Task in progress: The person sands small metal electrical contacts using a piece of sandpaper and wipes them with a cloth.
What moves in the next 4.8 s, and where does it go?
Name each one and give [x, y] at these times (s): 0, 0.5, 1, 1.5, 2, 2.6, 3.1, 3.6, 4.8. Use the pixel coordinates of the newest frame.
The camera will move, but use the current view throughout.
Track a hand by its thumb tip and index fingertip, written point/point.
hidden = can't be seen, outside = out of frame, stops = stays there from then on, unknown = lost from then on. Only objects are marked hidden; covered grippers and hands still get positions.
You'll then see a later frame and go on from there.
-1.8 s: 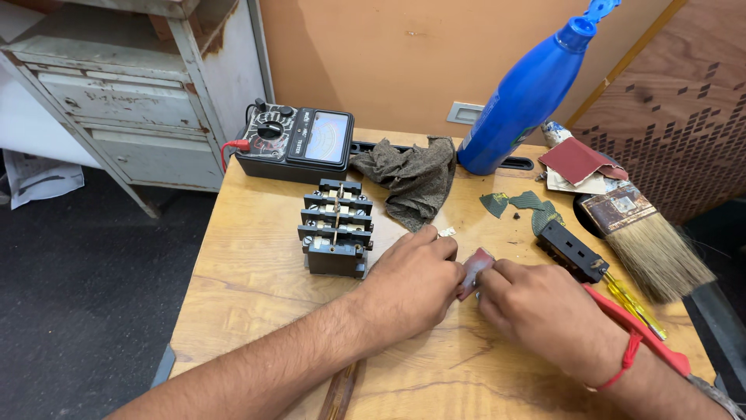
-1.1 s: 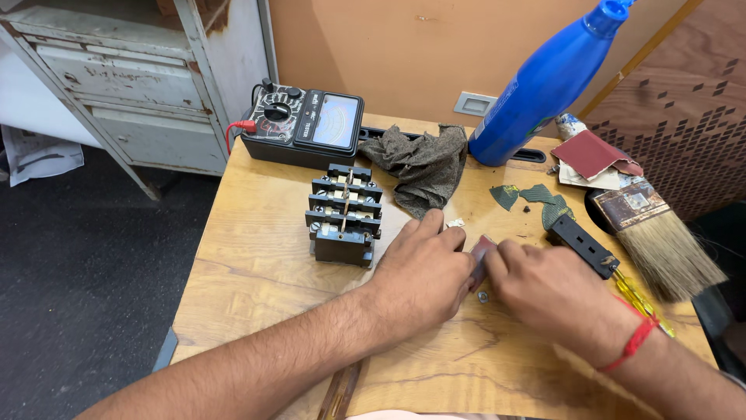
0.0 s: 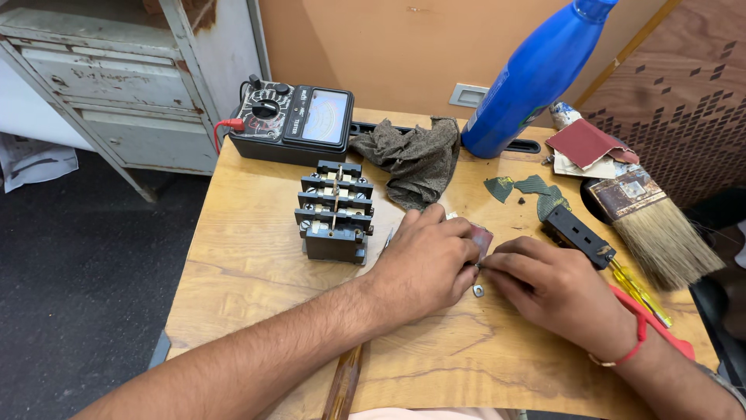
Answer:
small folded red sandpaper piece: [479, 241] [477, 241] [479, 241] [478, 253] [480, 254] [477, 254] [477, 261] [477, 263] [503, 219]
small metal contact screw: [480, 265] hidden hidden hidden hidden [494, 251] [500, 241] [495, 227] hidden
left hand: [472, 273]/[470, 258] [473, 275]/[477, 247] [472, 273]/[480, 243] [473, 274]/[469, 238] [473, 275]/[470, 240] [480, 264]/[484, 243] [490, 255]/[496, 243] [494, 238]/[496, 236] [481, 225]/[481, 214]
right hand: [494, 281]/[490, 263] [491, 281]/[496, 263] [493, 285]/[498, 270] [496, 272]/[498, 253] [497, 264]/[503, 254] [505, 252]/[510, 256] [511, 238]/[509, 267] [508, 250]/[490, 224] [519, 216]/[526, 193]

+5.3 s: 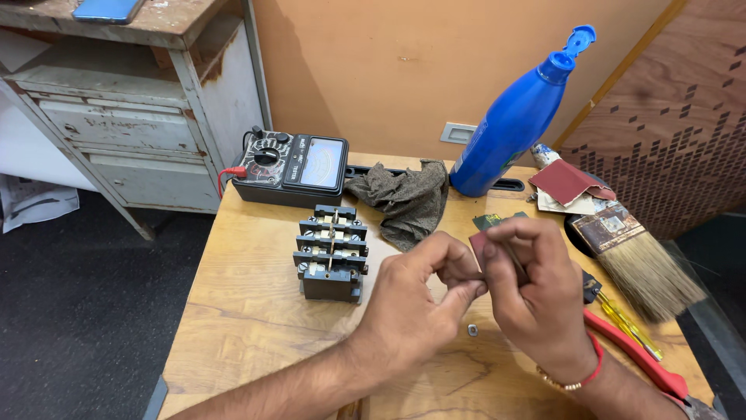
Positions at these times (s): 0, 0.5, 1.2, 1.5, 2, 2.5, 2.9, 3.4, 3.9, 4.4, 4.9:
small folded red sandpaper piece: [485, 254] [490, 254] [522, 269] [521, 269] [498, 263] [518, 276] [532, 259] [512, 249] [529, 227] [553, 234] [499, 270]
small metal contact screw: [481, 276] [487, 285] [491, 265] [493, 269] [496, 266] [499, 262] [486, 254] [478, 254] [475, 251] [484, 257] hidden
left hand: [479, 286]/[470, 274] [480, 294]/[473, 287] [476, 267]/[475, 251] [479, 265]/[478, 294] [490, 276]/[477, 287] [490, 265]/[476, 272] [475, 254]/[465, 268] [468, 251]/[457, 272] [465, 251]/[455, 268] [473, 258]/[464, 270] [480, 276]/[473, 282]
right hand: [494, 250]/[506, 235] [498, 255]/[516, 243] [491, 270]/[498, 249] [496, 272]/[496, 255] [516, 245]/[512, 226] [511, 263]/[521, 238] [548, 249]/[544, 216] [533, 266]/[526, 246] [546, 251]/[523, 228] [562, 233]/[532, 220] [510, 267]/[496, 258]

